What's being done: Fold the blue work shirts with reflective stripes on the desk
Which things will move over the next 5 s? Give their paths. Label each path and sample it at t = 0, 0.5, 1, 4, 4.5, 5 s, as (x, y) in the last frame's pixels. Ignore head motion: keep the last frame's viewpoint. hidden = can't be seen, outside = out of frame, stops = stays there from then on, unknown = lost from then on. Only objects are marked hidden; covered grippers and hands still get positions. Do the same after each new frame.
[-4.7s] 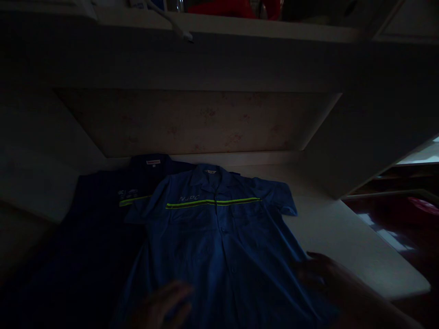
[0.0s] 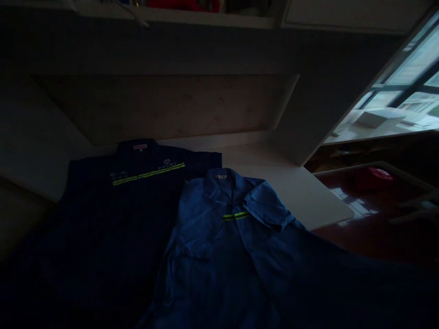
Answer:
blue short-sleeved work shirt with reflective stripe: hidden (226, 200) (241, 183) (267, 157) stops
dark navy work shirt with reflective stripe: (127, 233) (127, 233) (127, 233) (207, 229) (194, 228) (203, 222)

